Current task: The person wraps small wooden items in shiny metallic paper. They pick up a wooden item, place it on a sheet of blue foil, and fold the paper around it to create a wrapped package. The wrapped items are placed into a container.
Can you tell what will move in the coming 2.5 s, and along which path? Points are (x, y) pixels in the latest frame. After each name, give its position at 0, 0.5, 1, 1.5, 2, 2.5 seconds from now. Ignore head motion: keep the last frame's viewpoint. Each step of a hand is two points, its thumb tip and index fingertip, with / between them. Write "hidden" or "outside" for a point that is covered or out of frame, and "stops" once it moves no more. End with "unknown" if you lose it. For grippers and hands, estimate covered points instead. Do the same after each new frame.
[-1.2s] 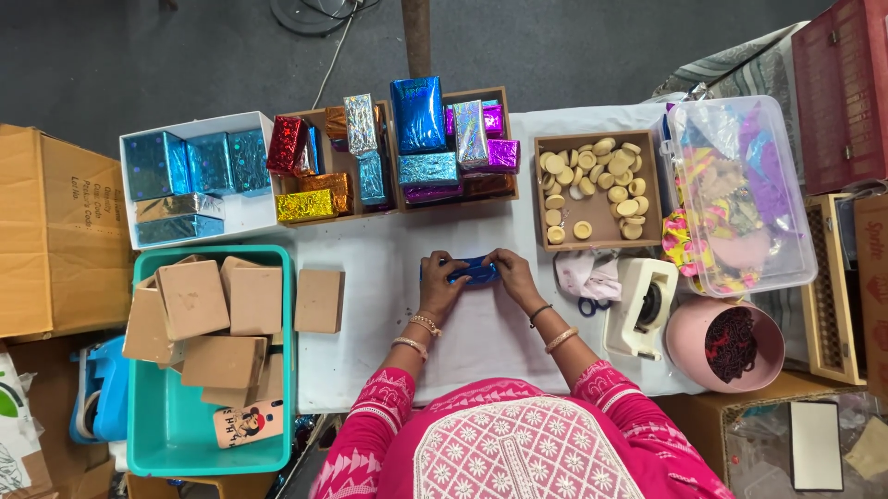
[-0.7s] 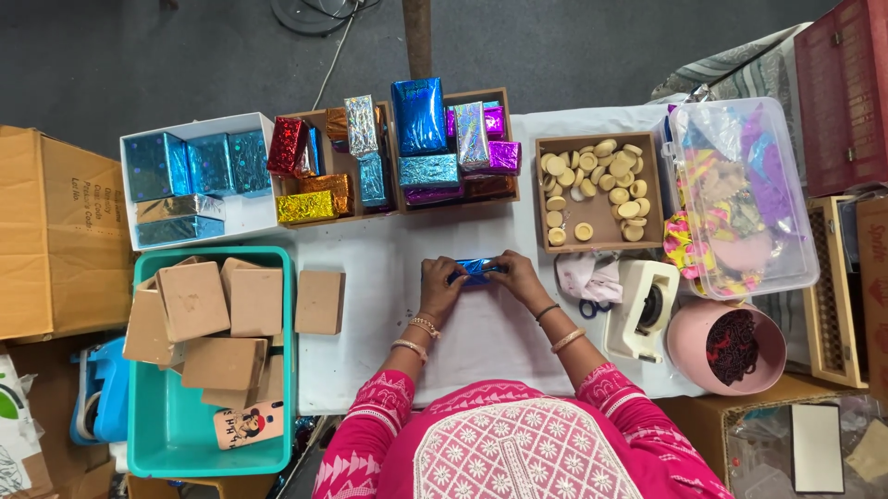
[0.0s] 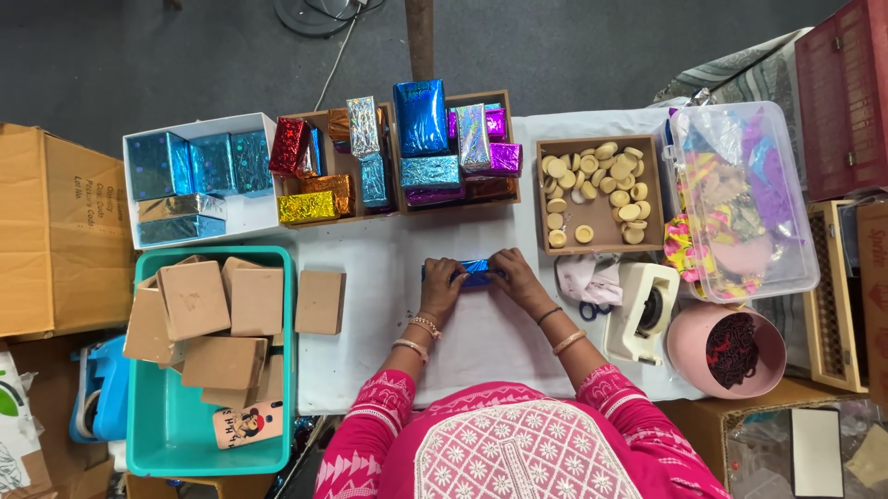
right hand: (487, 276)/(493, 268) (488, 267)/(496, 263) (485, 274)/(488, 264) (486, 266)/(495, 267) (489, 263)/(496, 264) (498, 261)/(497, 252)

